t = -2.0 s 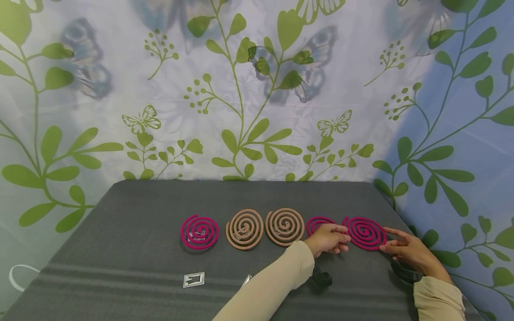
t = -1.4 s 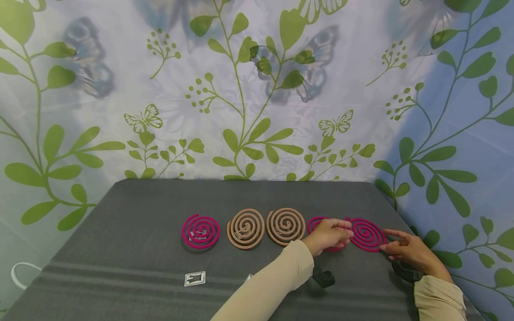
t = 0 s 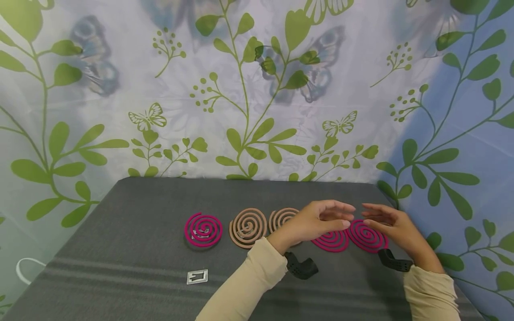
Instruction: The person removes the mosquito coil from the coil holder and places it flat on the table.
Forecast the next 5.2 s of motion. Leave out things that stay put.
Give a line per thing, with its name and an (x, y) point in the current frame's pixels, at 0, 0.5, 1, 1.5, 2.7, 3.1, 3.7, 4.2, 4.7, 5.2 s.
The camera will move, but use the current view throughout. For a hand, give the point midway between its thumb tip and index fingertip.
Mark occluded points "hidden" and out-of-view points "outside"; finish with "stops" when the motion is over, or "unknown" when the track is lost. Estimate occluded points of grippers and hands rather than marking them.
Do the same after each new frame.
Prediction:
left hand: (355, 219) (340, 217) (321, 210) (304, 204) (281, 213) (279, 219) (278, 224) (277, 222) (278, 222) (278, 218)
right hand: (368, 214) (357, 213) (347, 213) (337, 217) (313, 223) (309, 225) stops

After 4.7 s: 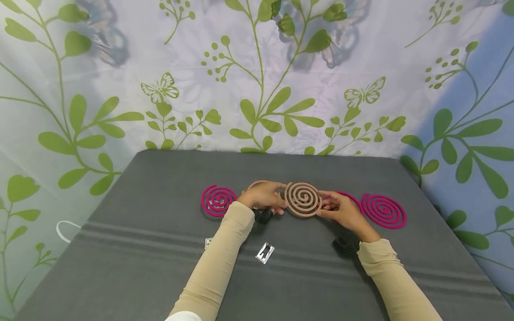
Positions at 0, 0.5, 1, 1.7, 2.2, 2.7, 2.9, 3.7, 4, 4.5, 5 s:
tan mosquito coil: (303, 199) (303, 196) (305, 193) (308, 191) (311, 189) (313, 196) (312, 201) (304, 223) (302, 229) (302, 239) (302, 245)
left hand: (292, 196) (293, 192) (294, 187) (297, 183) (301, 184) (301, 191) (300, 196) (292, 219) (289, 225) (288, 233) (287, 239)
right hand: (322, 203) (323, 199) (324, 197) (327, 193) (331, 192) (332, 197) (331, 202) (322, 222) (321, 227) (321, 234) (320, 241)

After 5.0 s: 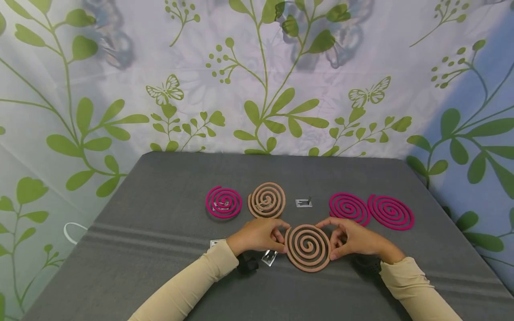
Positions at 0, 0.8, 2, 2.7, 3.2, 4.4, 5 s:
left hand: (292, 240) (291, 243) (283, 220) (268, 194) (262, 195) (256, 201) (253, 200)
right hand: (326, 242) (328, 245) (325, 229) (312, 217) (301, 207) (285, 198) (285, 199)

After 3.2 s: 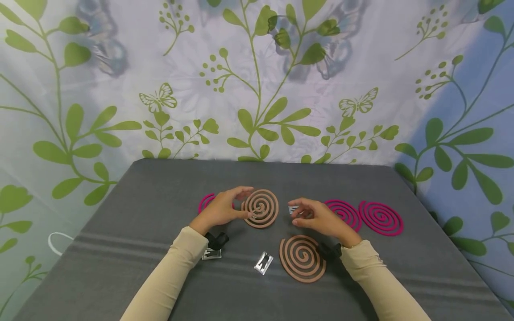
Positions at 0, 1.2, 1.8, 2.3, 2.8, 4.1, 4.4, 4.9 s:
tan mosquito coil: (260, 208) (260, 208) (259, 209) (260, 209) (259, 206) (269, 203) (273, 206) (278, 209)
left hand: (255, 203) (249, 209) (247, 208) (245, 211) (245, 207) (256, 202) (259, 203) (264, 206)
right hand: (294, 214) (278, 205) (278, 207) (278, 207) (278, 204) (289, 203) (292, 205) (299, 208)

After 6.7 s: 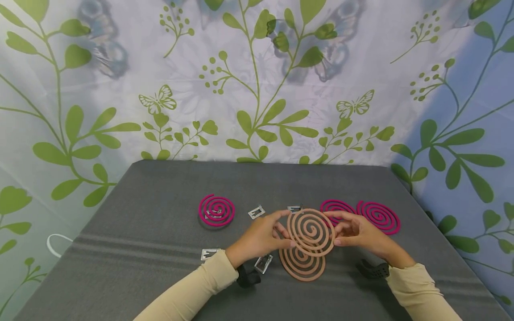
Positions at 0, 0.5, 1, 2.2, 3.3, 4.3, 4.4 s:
tan mosquito coil: (311, 232) (319, 238) (328, 243) (346, 251) (349, 256) stops
left hand: (297, 228) (305, 234) (312, 239) (331, 249) (332, 253) stops
right hand: (331, 229) (340, 233) (347, 239) (365, 245) (369, 250) (367, 245) (366, 243)

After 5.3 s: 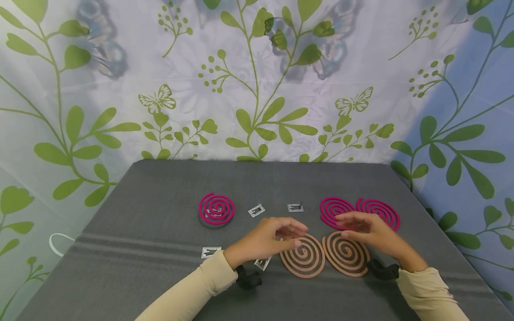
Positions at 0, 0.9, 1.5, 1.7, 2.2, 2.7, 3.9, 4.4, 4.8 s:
left hand: (309, 239) (261, 211) (237, 196) (229, 193) (211, 191) (203, 195) (205, 205) stops
right hand: (343, 226) (311, 217) (289, 214) (282, 214) (264, 213) (253, 214) (237, 210) stops

